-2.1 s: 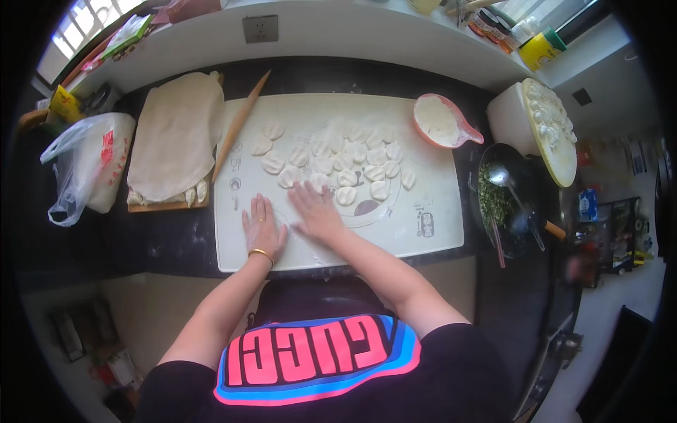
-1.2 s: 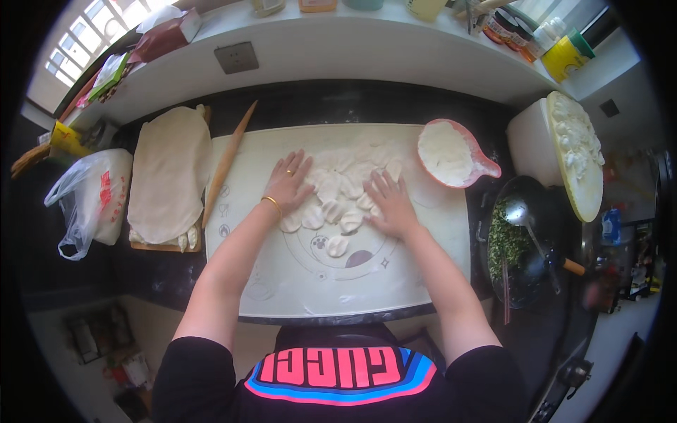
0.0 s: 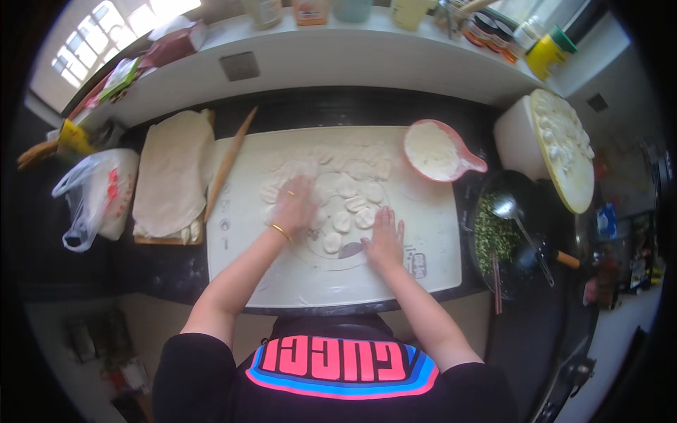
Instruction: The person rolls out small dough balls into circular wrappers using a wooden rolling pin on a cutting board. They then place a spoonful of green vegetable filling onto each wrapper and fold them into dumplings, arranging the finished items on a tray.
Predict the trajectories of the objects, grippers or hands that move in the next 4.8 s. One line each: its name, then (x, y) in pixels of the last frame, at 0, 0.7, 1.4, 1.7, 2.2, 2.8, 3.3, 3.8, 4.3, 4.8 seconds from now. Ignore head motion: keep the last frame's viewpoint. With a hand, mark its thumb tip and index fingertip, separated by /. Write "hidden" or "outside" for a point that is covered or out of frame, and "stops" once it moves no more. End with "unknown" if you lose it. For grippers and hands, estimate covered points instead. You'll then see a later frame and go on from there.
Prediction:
wooden rolling pin: (230, 158) (233, 155) (309, 250) (316, 254) (328, 278) (341, 269) (337, 259) (334, 244) (328, 268) (323, 242)
small dough round: hidden hidden (323, 207) (322, 209) (332, 251) stops
left hand: (316, 207)/(309, 178) (227, 202)/(219, 189) (278, 265)/(279, 251) (322, 220)/(320, 206) (337, 251)/(335, 236) (318, 271)/(300, 243) (311, 257)/(292, 234) (319, 239)/(308, 224) (297, 265)/(289, 241) (291, 220)/(284, 191)
right hand: (361, 238)/(380, 209) (311, 243)/(322, 210) (344, 248)/(350, 233) (349, 264)/(347, 251) (380, 277)/(375, 267) (367, 271)/(364, 257) (354, 269)/(359, 236) (354, 251)/(355, 235) (350, 274)/(352, 255) (351, 238)/(368, 210)

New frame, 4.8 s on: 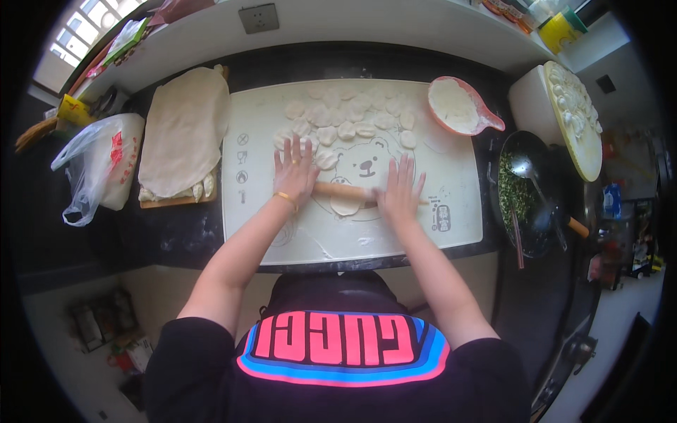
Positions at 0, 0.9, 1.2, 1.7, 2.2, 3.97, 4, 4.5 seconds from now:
wooden rolling pin: (347, 192) (352, 224) (350, 233) (351, 218) (355, 208) (363, 221) (362, 218) (344, 212)
small dough round: (345, 201) (339, 197) (427, 162) stops
left hand: (313, 169)/(307, 140) (347, 200)/(348, 184) (320, 223)/(317, 198) (325, 189)/(319, 156) (336, 181)/(337, 153) (338, 230)/(335, 199) (334, 230)/(329, 199) (314, 217)/(301, 188)
right hand: (375, 189)/(394, 160) (383, 232)/(386, 218) (377, 239)/(384, 216) (374, 228)/(391, 202) (377, 218)/(390, 196) (397, 225)/(394, 211) (396, 223)/(393, 209) (364, 224)/(373, 187)

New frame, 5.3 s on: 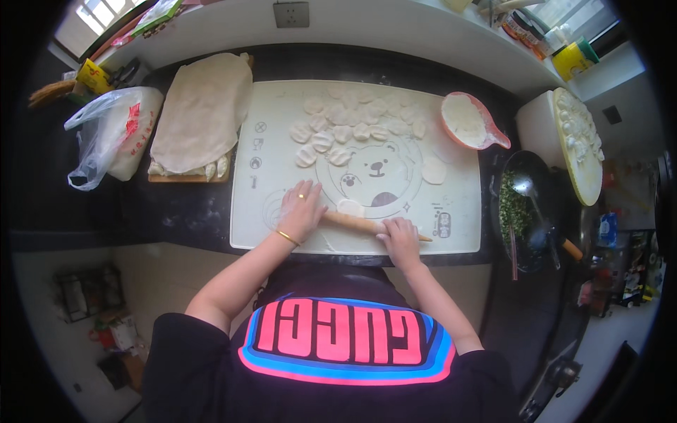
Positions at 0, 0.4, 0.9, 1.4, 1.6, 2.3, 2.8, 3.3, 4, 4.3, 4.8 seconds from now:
wooden rolling pin: (354, 222) (349, 218) (348, 206) (351, 190) (350, 216) (352, 208) (359, 230) (363, 229) (360, 226) (346, 202) (344, 184)
small dough round: (350, 209) (350, 209) (350, 209) (350, 209) (350, 209) (350, 209) (353, 207) (397, 157) stops
small dough round: (338, 155) (338, 155) (338, 155) (338, 155) (338, 155) (338, 155) (338, 155) (334, 154) (344, 204) stops
left hand: (323, 208)/(318, 185) (315, 207)/(309, 177) (317, 199)/(306, 170) (321, 182)/(312, 153) unknown
right hand: (380, 237)/(384, 220) (364, 236)/(379, 205) (367, 214)/(382, 184) (372, 188)/(389, 159) (366, 235)/(378, 204) (371, 221)/(380, 199) (390, 235)/(392, 223) (389, 237)/(391, 223) (391, 233)/(391, 219) (369, 203)/(378, 176) (363, 180)/(385, 150)

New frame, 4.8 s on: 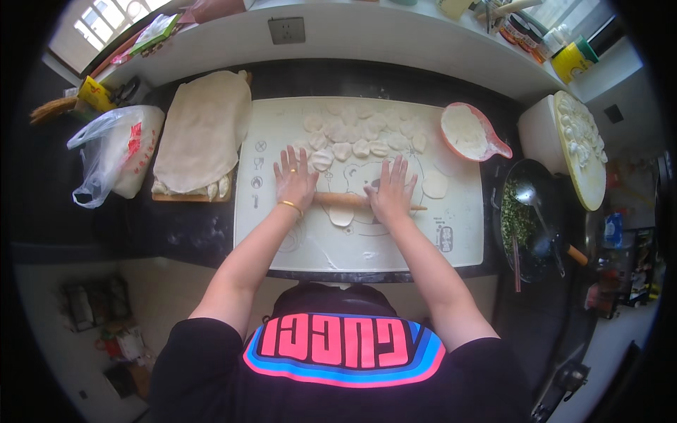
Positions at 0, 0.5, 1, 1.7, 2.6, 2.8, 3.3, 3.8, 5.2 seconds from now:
wooden rolling pin: (346, 200) (361, 237) (370, 243) (356, 232) (382, 251) (384, 250) (369, 227) (369, 203) (383, 246)
small dough round: (341, 215) (340, 218) (346, 201) (348, 245) (381, 211) (379, 216) (363, 216) (363, 216) (361, 195)
left hand: (314, 179)/(302, 151) (344, 218)/(345, 197) (341, 195)/(333, 191) (325, 217)/(320, 187) (380, 209)/(383, 195) (372, 237)/(390, 216) (341, 217)/(339, 187) (341, 173)/(334, 145) (372, 197)/(369, 190)
right hand: (366, 195)/(386, 165) (389, 247)/(389, 234) (400, 256)/(402, 243) (377, 239)/(384, 217) (405, 261)/(409, 248) (406, 260)/(410, 247) (385, 233)/(393, 212) (386, 193)/(408, 171) (408, 253)/(412, 240)

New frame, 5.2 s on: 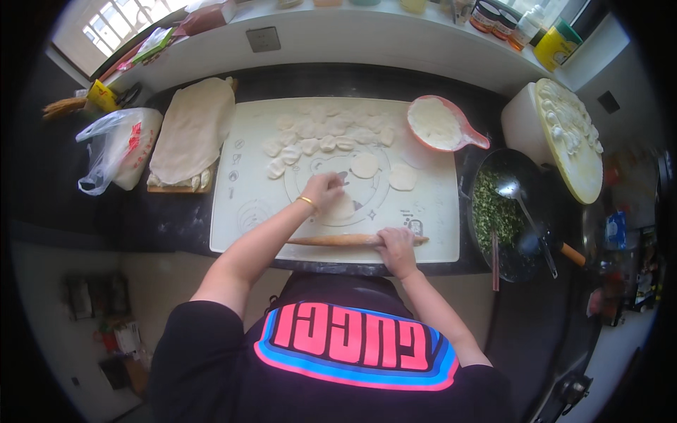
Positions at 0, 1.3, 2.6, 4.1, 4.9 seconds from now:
wooden rolling pin: (351, 240) (362, 221) (307, 200) (309, 218) (311, 217)
small dough round: (332, 190) (345, 171) stops
small dough round: (275, 169) (292, 215) (312, 170) stops
left hand: (340, 191)/(338, 184) (305, 237)/(307, 208) (281, 188)/(271, 161) (275, 208)/(270, 183) (282, 199)/(273, 174)
right hand: (378, 248)/(380, 235) (390, 240)/(394, 228) (322, 197)/(340, 167) (328, 220)/(338, 196) (332, 213)/(344, 190)

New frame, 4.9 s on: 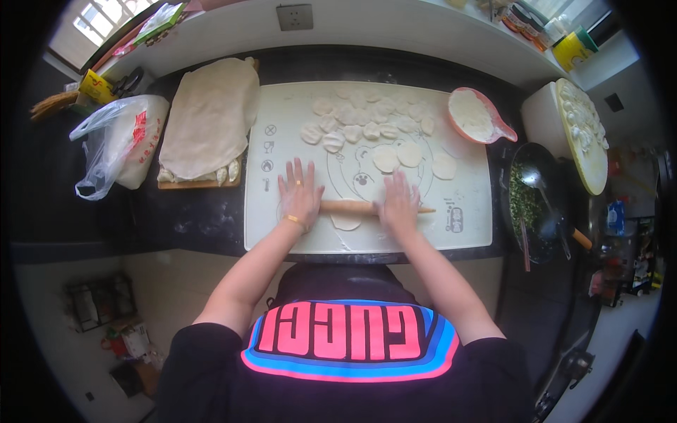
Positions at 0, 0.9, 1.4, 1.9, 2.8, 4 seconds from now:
wooden rolling pin: (353, 207) (375, 225) (377, 223) (381, 219) (356, 210) (360, 199)
small dough round: (332, 142) (331, 140) (325, 161) (329, 202) (349, 209) (349, 209)
left hand: (320, 189)/(309, 163) (342, 152)/(338, 144) (329, 175)/(329, 164) (340, 221)/(337, 192) (323, 197)/(313, 167) (327, 177)/(316, 148)
right hand: (374, 202)/(387, 179) (405, 232)/(406, 218) (407, 232)/(407, 216) (418, 227)/(419, 213) (376, 219)/(390, 185) (382, 198)/(400, 171)

